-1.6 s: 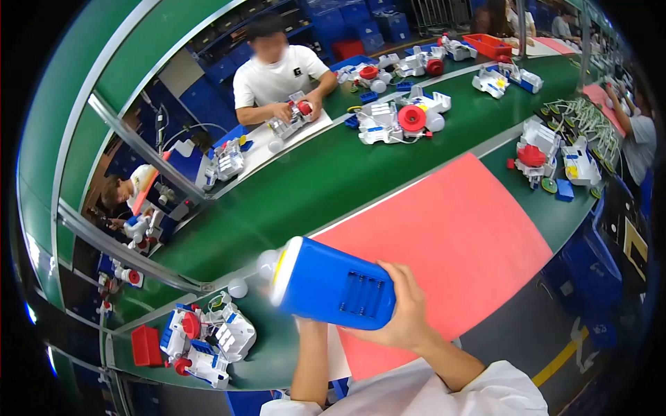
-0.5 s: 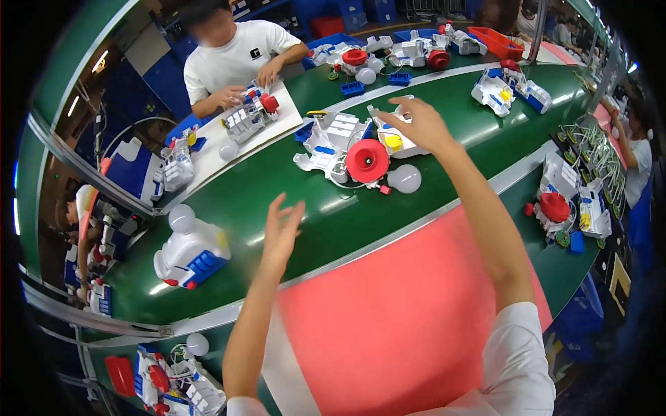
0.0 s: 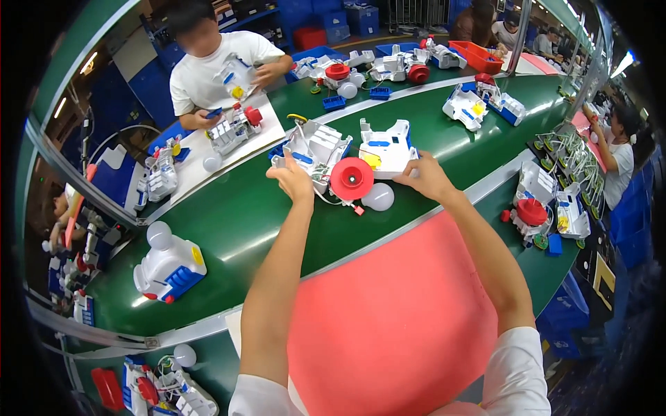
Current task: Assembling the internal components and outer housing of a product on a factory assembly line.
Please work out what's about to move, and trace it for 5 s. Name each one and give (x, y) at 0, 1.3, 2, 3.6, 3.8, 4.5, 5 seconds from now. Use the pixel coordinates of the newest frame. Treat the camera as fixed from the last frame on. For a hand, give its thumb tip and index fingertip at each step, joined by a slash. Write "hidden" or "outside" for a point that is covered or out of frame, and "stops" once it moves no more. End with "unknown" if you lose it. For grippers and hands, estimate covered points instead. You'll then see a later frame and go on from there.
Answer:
white and blue housing half with circuit board: (312, 152) (397, 345) (392, 345) (390, 332) (389, 330) (389, 327) (389, 349)
white and blue housing cover with yellow insert: (386, 149) (488, 309) (482, 314) stops
red nozzle with white motor assembly: (352, 179) (403, 405) (369, 401) (369, 401) (369, 401) (369, 401) (365, 388)
translucent white bulb: (379, 197) outside (285, 407) (434, 259) (434, 265) (419, 267) (423, 273)
blue battery compartment: (278, 154) (447, 373) stops
yellow disc with wired circuit board: (298, 118) (381, 305) (428, 360) stops
left hand: (285, 149)/(276, 167) (347, 330)/(343, 319) (299, 402)/(285, 376) (366, 329)/(364, 291) (365, 327)/(363, 291) (366, 324)/(364, 292) (382, 395)/(338, 370)
right hand: (393, 179)/(409, 179) (487, 316)/(501, 310) (397, 292)/(381, 265) (426, 271)/(417, 251) (426, 281)/(419, 265) (409, 277)/(405, 264) (409, 317)/(396, 288)

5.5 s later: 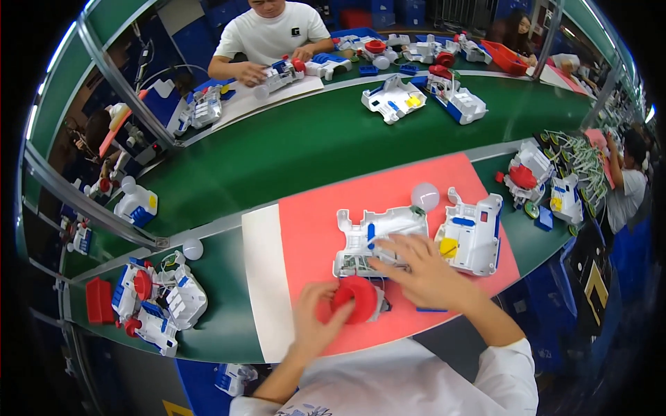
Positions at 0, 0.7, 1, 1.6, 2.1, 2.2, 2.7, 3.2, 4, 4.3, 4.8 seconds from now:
red nozzle with white motor assembly: (356, 300) (348, 223) (351, 210) (339, 215) (369, 211) (370, 211) (356, 229) (355, 228) (347, 245) (351, 258) (342, 231)
translucent white bulb: (425, 197) (425, 197) (425, 197) (425, 197) (425, 197) (425, 197) (425, 197) (425, 197) (431, 194) (445, 205) (415, 190)
left hand: (349, 302)/(333, 282) (322, 231)/(318, 214) (343, 259)/(331, 233) (355, 238)/(331, 189) (385, 263)/(354, 237) (386, 265)/(359, 239) (387, 286)/(369, 257) (360, 276)/(357, 254) (354, 269)/(344, 228) (360, 291)/(342, 235) (340, 242)/(334, 212)
right hand: (403, 281)/(377, 264) (352, 225)/(365, 202) (359, 197)/(372, 184) (358, 231)/(350, 179) (374, 238)/(381, 188) (376, 238)/(385, 188) (368, 258)/(369, 204) (364, 255)/(369, 203) (387, 254)/(385, 221) (388, 260)/(387, 229) (456, 216)/(461, 194)

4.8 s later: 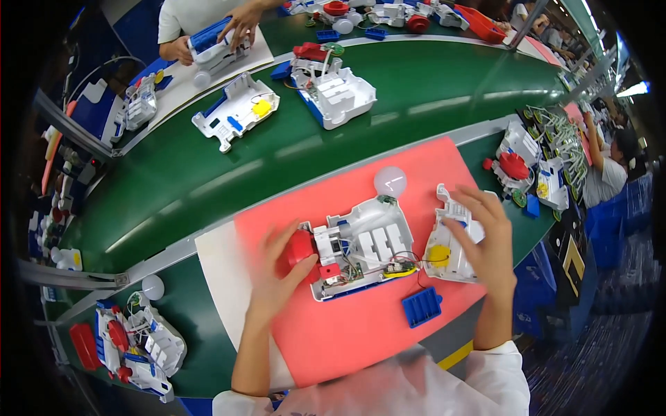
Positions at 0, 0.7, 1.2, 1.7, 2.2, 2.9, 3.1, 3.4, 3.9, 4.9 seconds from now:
white and blue housing cover with yellow insert: (458, 239) (458, 239) (459, 232) (458, 239) outside (228, 316) (248, 318) stops
blue battery compartment: (421, 307) (421, 307) (425, 298) (273, 157) (274, 70) (524, 281) (466, 357) outside (474, 285) (364, 331)
yellow disc with wired circuit board: (400, 272) (400, 272) (400, 272) (358, 260) (297, 193) (405, 323) (441, 328) (376, 379) (398, 268) (392, 279)
left hand: (310, 262)/(298, 225) (360, 292)/(376, 265) (423, 316)/(427, 291) (271, 98)/(297, 126) (294, 19)/(284, 69) (554, 240)/(489, 206) (477, 347)/(439, 270) outside/(361, 400) (482, 269)/(456, 205) (402, 313)/(397, 305)
right hand: (448, 227)/(455, 200) (420, 279)/(423, 252) (476, 250)/(488, 230) (460, 279)/(488, 278) (354, 386)/(351, 395) (251, 336)/(238, 334) (277, 352)/(270, 347) (351, 337)/(365, 313) (394, 283)/(381, 263) (378, 296)/(400, 273)

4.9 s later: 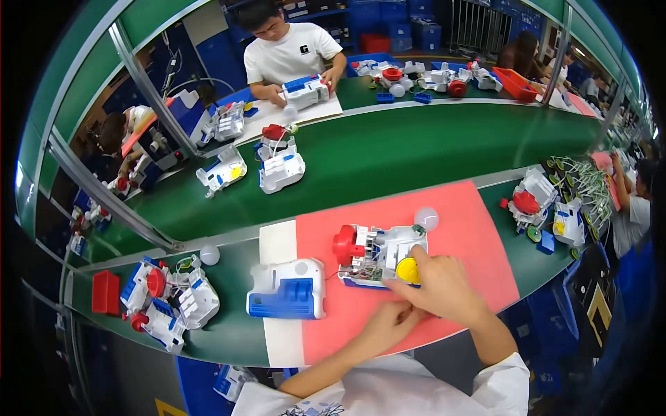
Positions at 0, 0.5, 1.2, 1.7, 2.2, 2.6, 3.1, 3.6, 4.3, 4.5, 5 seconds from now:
blue battery compartment: (379, 291) (358, 310) (358, 310) (358, 310) (358, 310) (358, 310) (358, 310) (354, 304) (362, 282) (364, 280) (367, 276)
yellow disc with wired circuit board: (409, 270) (436, 265) (435, 273) (439, 275) (440, 265) (435, 265) (432, 265) (427, 270) stops
left hand: (417, 313)/(413, 307) (360, 275)/(360, 271) (387, 279)/(387, 269) (375, 283)/(380, 274) (405, 280)/(409, 247) (408, 277)/(408, 249) (407, 277)/(406, 250) (351, 315)/(347, 302) (350, 294)/(362, 282) (360, 282)/(383, 268) (345, 285)/(350, 273)
right hand: (396, 279)/(416, 266) (429, 274)/(432, 256) (431, 285)/(428, 265) (433, 283)/(430, 272) (431, 270)/(429, 266) (426, 275)/(427, 259) (430, 272)/(428, 259) (419, 287)/(415, 275) (376, 292)/(358, 260) (382, 283)/(361, 255) (390, 282)/(374, 266)

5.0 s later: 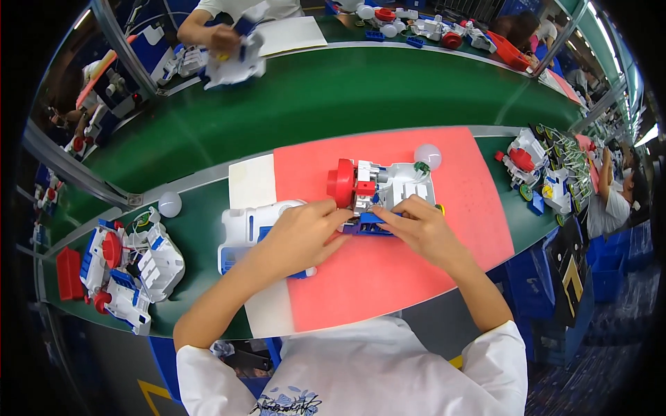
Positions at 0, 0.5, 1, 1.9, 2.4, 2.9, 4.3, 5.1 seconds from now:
white and blue housing half with circuit board: (393, 196) (393, 196) (393, 196) (393, 196) (393, 196) (393, 196) (382, 229) (388, 226)
white and blue housing cover with yellow insert: (258, 237) (258, 237) (258, 237) (262, 196) (488, 184) (401, 179) (383, 197) (388, 192)
blue battery compartment: (366, 222) (367, 226) (369, 224) (374, 224) (377, 223) (377, 223) (379, 228) (388, 227)
left hand: (340, 233)/(346, 219) (344, 237)/(337, 226) (277, 209)/(264, 176) (129, 224)/(132, 195) (414, 215)/(415, 204) (376, 174)/(383, 165) (347, 184)/(339, 160) (351, 229)/(353, 184)
right hand: (389, 230)/(374, 210) (388, 235)/(376, 218) (392, 235)/(380, 216) (298, 263)/(266, 144) (507, 231)/(480, 168) (425, 238)/(401, 152) (413, 240)/(380, 177) (420, 229)/(401, 169)

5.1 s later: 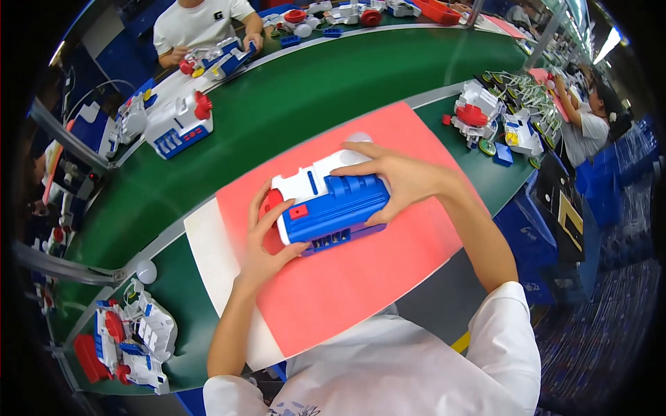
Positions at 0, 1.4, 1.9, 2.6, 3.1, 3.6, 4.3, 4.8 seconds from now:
white and blue housing half with circuit board: (338, 235) (373, 230) (364, 221) (359, 221) (324, 187) (315, 195) (323, 188) (328, 256)
white and blue housing cover with yellow insert: (331, 200) (329, 202) (327, 204) (362, 271) (266, 238) (272, 226) (315, 180) (327, 206)
red nozzle with white motor assembly: (274, 204) (296, 206) (292, 194) (293, 258) hidden hidden (256, 211) (271, 293)
translucent white bulb: (359, 140) (360, 142) (354, 147) (414, 206) (244, 146) (269, 131) (329, 97) (410, 181)
yellow disc with wired circuit board: hidden hidden hidden hidden (314, 238) (329, 207) hidden hidden
left hand: (306, 247)/(295, 203) (300, 247)/(280, 200) (263, 217)/(263, 200) (327, 298)/(293, 244) (222, 237)/(234, 214) (212, 227)/(230, 211) (310, 240)/(272, 204) (329, 281)/(283, 226)
right hand: (374, 227)/(336, 173) (362, 225)/(341, 172) (364, 210)/(366, 164) (390, 261)/(385, 211) (297, 283)/(347, 191) (315, 227)/(338, 187) (381, 172)/(361, 164) (381, 246)/(360, 164)

